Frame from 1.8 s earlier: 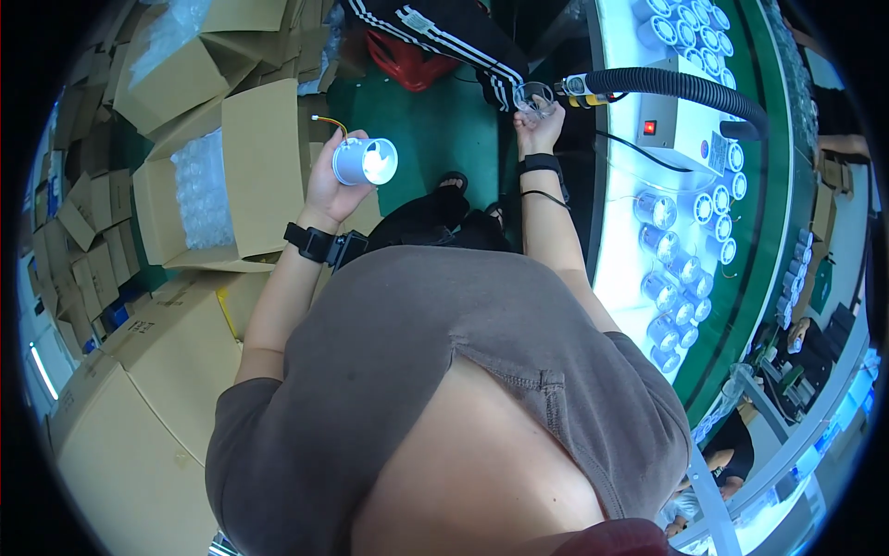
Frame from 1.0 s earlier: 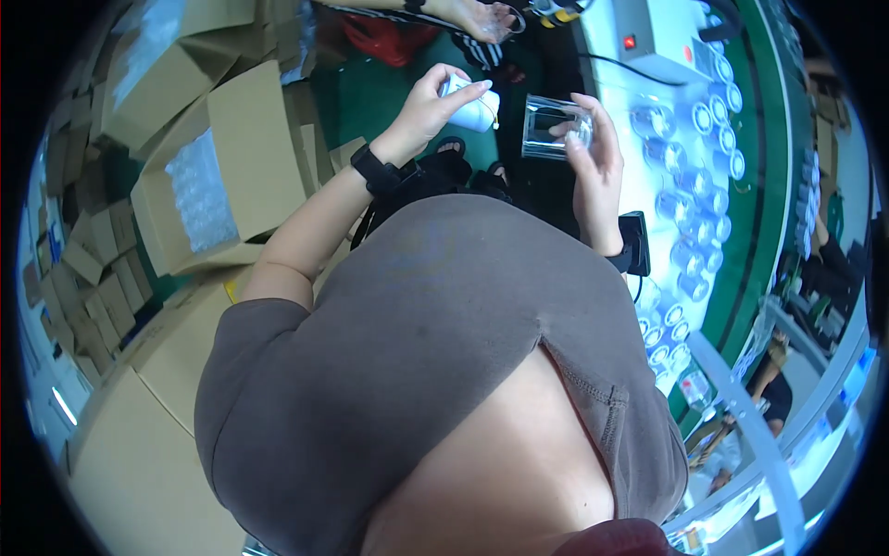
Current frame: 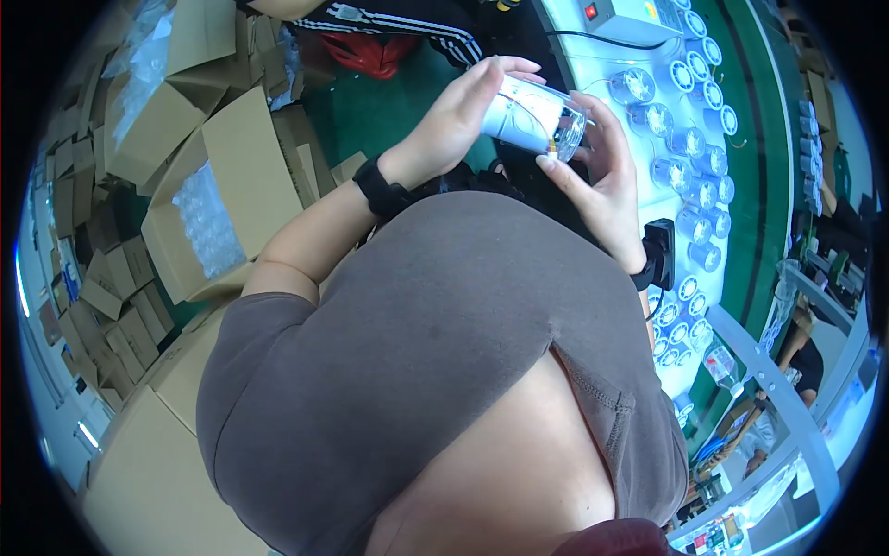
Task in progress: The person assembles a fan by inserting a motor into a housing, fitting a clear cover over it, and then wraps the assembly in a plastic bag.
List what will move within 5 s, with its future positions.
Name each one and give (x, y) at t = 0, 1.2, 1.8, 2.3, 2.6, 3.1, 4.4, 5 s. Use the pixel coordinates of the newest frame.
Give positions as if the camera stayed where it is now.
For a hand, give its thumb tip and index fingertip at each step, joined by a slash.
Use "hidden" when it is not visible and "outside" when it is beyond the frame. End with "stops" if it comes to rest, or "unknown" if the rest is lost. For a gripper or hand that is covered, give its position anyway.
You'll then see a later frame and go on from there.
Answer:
white fan housing with wire: (525, 114) (609, 188) (720, 271) (722, 271) (722, 271) (722, 271) (722, 271) hidden
clear plastic cover: (545, 120) (611, 192) (720, 271) (722, 271) (722, 271) (722, 271) (722, 271) hidden
white fan housing with wire: hidden hidden hidden (714, 301) (642, 199) (464, 67) (444, 90) (428, 91)
clear plastic cover: hidden (657, 266) (657, 266) (657, 266) (657, 266) hidden (679, 263) (553, 86)
left hand: (503, 72)/(538, 72) (583, 112)/(596, 129) (640, 141)/(635, 152) (674, 202)/(664, 214) (661, 170)/(663, 211) (446, 43)/(474, 62) (442, 65)/(458, 78) (412, 73)/(441, 81)
right hand: (543, 162)/(570, 96) (606, 215)/(638, 186) (710, 274)/(731, 268) (712, 305)/(712, 296) (664, 226)/(665, 199) (593, 129)/(585, 116) (663, 251)/(687, 254) (565, 91)/(553, 85)

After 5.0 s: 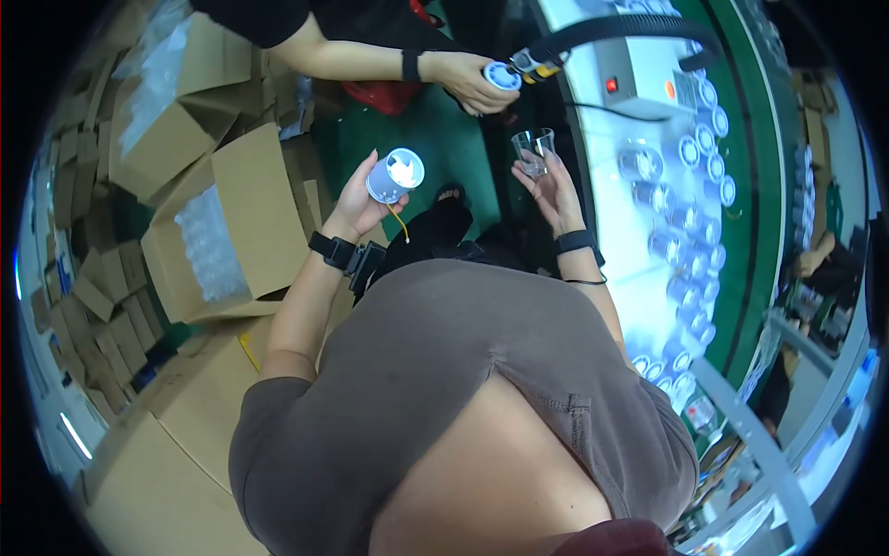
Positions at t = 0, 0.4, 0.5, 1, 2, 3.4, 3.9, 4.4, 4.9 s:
white fan housing with wire: (394, 175) (378, 179) (373, 177) (363, 180) (392, 146) (578, 214) (574, 221) (583, 240) (593, 248)
clear plastic cover: (535, 150) (517, 127) (510, 118) (499, 93) (500, 151) (639, 282) (612, 254) (604, 254) (599, 254)
left hand: (377, 155)/(407, 163) (357, 161)/(383, 162) (355, 161)/(381, 160) (342, 164)/(367, 162) (364, 133)/(398, 131) (587, 210)/(589, 191) (590, 216)/(579, 192) (589, 226)/(597, 207) (582, 228)/(606, 209)
right hand: (546, 159)/(536, 146) (507, 137)/(519, 114) (499, 127)/(518, 103) (478, 106)/(507, 81) (495, 172)/(503, 133) (612, 294)/(664, 266) (596, 272)/(636, 241) (578, 273)/(620, 227) (572, 272)/(621, 229)

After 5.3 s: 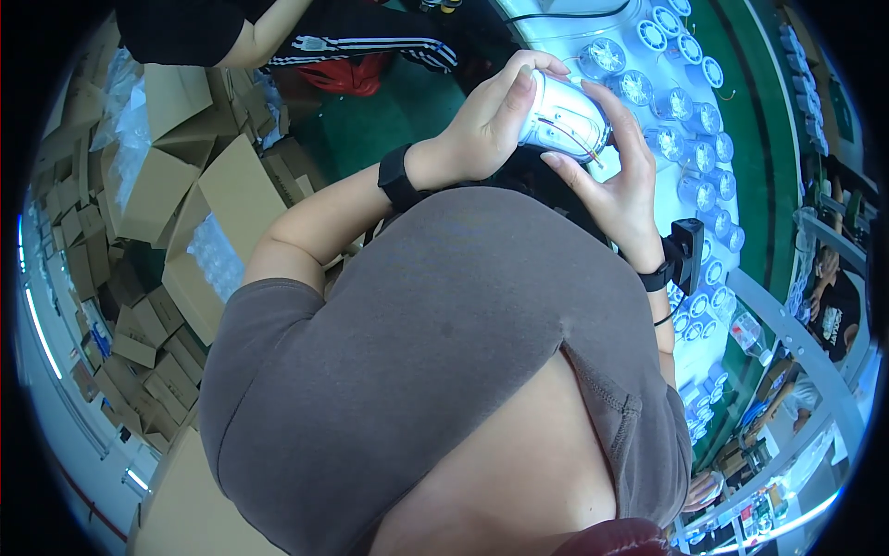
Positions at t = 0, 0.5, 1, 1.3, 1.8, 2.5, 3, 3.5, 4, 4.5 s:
white fan housing with wire: (561, 117) (570, 123) (593, 149) (672, 206) (684, 225) (661, 191) (670, 210) (672, 223) (679, 221) (694, 224)
clear plastic cover: (568, 120) (575, 124) (597, 150) (673, 208) (691, 229) (662, 189) (672, 210) (672, 223) (679, 221) (694, 224)
left hand: (525, 78)/(564, 75) (538, 91)/(570, 78) (580, 111)/(601, 104) (624, 124)/(619, 129) (704, 204)/(706, 200) (641, 225)/(691, 166) (653, 192)/(665, 155) (648, 164)/(647, 153) (658, 180)/(657, 168) (581, 153)/(574, 146)
right hand: (549, 160)/(583, 91) (551, 168)/(590, 95) (570, 178)/(613, 127) (653, 215)/(688, 200) (665, 250)/(697, 201) (635, 225)/(692, 175) (644, 226)/(685, 210) (657, 217)/(692, 219) (665, 226)/(694, 223) (671, 235)/(665, 237)

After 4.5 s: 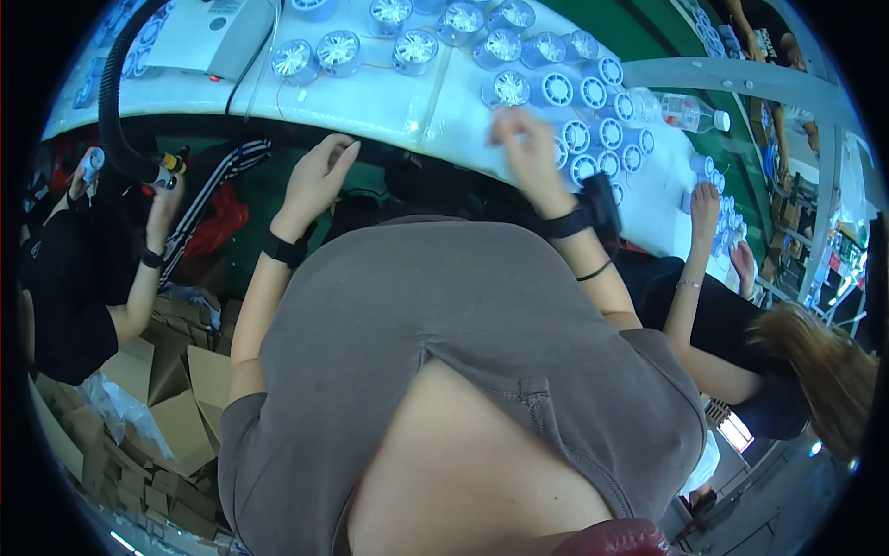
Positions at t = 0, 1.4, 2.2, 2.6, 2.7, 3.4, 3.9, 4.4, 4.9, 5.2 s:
white fan housing with wire: (579, 47) outside outside stops
clear plastic cover: (579, 47) outside outside stops
fan with clear cover: (543, 50) (543, 50) (546, 38) outside outside outside stops
fan with clear cover: (499, 47) (499, 47) (521, 63) (534, 73) (543, 58) outside stops
fan with clear cover: (511, 17) (524, 15) hidden hidden hidden outside outside stops
fan with clear cover: (414, 51) (414, 51) (414, 51) (414, 51) (414, 51) (414, 51) (414, 51) (414, 51) (414, 51) (419, 31)
left hand: (356, 151)/(353, 146) (498, 69)/(531, 19) (507, 59)/(525, 26) (551, 55)/(541, 21) (564, 25)/(555, 11) outside outside (434, 71)/(416, 15) (407, 81)/(406, 38) (428, 53)/(412, 13)
right hand: (494, 125)/(493, 131) (544, 4)/outside (546, 41)/(565, 20) outside outside outside (420, 0)/outside outside outside (459, 39)/(448, 4)

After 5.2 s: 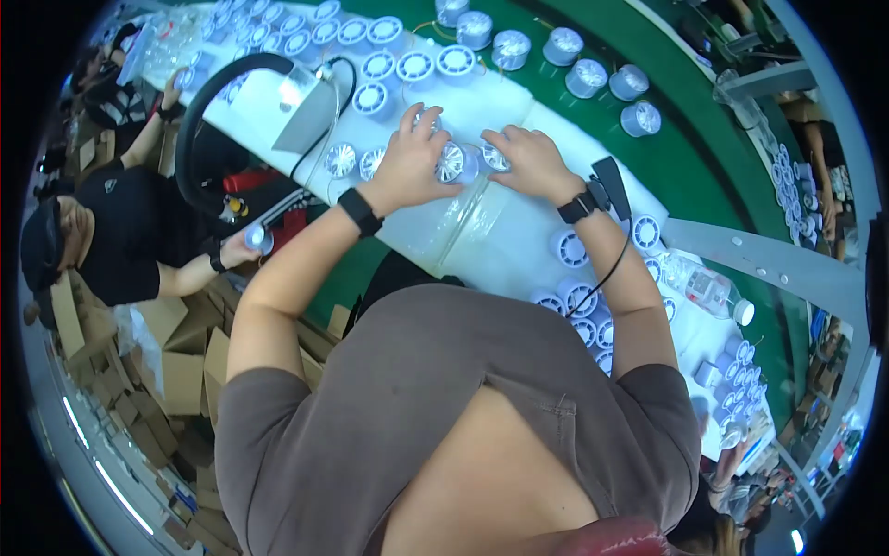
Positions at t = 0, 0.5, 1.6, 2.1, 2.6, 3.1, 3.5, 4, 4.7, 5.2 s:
fan with clear cover: (496, 154) (593, 95) hidden (540, 55) (540, 55) hidden hidden hidden hidden hidden
fan with clear cover: (451, 163) (565, 81) hidden (494, 42) (494, 42) hidden hidden hidden hidden hidden
fan with clear cover: (424, 128) (524, 51) hidden (462, 24) (462, 24) hidden hidden hidden hidden hidden
fan with clear cover: (374, 165) (374, 165) (353, 161) (640, 105) (604, 63) (604, 63) (604, 63) (604, 63) (604, 63) hidden
fan with clear cover: (340, 160) (340, 160) hidden (647, 73) (624, 57) hidden hidden hidden (533, 10) hidden
white fan housing with wire: hidden hidden hidden hidden hidden hidden (584, 255) (525, 187) (377, 147) (372, 146)
white fan housing with wire: hidden hidden hidden hidden hidden hidden (648, 287) (614, 249) (437, 116) (437, 116)
left hand: (457, 185)/(450, 140) (563, 101)/(549, 59) (317, 161)/(318, 157) (382, 150)/(381, 146) (417, 172)/(410, 159) (557, 264)/(572, 206) (581, 276)/(603, 236) (528, 206)/(530, 165) (402, 163)/(377, 131) (418, 216)/(418, 181)
right hand: (496, 172)/(493, 130) (589, 101)/(607, 77) (354, 185)/(348, 139) (630, 69)/(661, 68) (629, 49)/(665, 43) (734, 282)/(757, 252) (630, 278)/(657, 260) (608, 254)/(620, 217) (468, 88)/(472, 47) (494, 112)/(479, 73)

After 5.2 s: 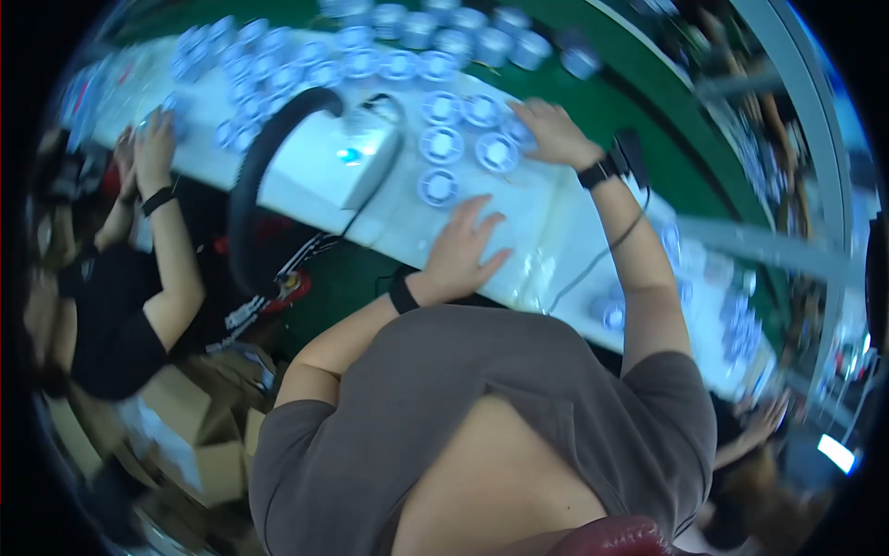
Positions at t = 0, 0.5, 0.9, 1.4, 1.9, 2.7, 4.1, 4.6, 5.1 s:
white fan housing with wire: hidden (656, 225) (663, 219) (517, 221) (471, 194) (453, 193) stops
white fan housing with wire: hidden hidden (649, 245) (595, 172) (506, 194) (489, 189) stops
white fan housing with wire: hidden (660, 286) (660, 286) hidden hidden (656, 287) (525, 139) stops
white fan housing with wire: hidden hidden hidden hidden hidden (685, 282) (554, 128) stops
white fan housing with wire: hidden hidden hidden hidden hidden hidden hidden (682, 273) (675, 247)
left hand: (504, 252)/(501, 219) (604, 264)/(603, 242) (618, 260)/(609, 244) (524, 209)/(518, 193) (484, 214)/(482, 181) (653, 303)/(657, 272) (625, 291)/(637, 262) (621, 308)/(632, 276) (622, 296)/(632, 267)
right hand: (531, 140)/(514, 103) (644, 229)/(667, 216) (648, 219)/(667, 205) (579, 189)/(593, 155) (513, 213)/(523, 174) (673, 278)/(690, 272) (669, 271)/(678, 264) (678, 298)/(677, 291) (658, 244)/(680, 230)

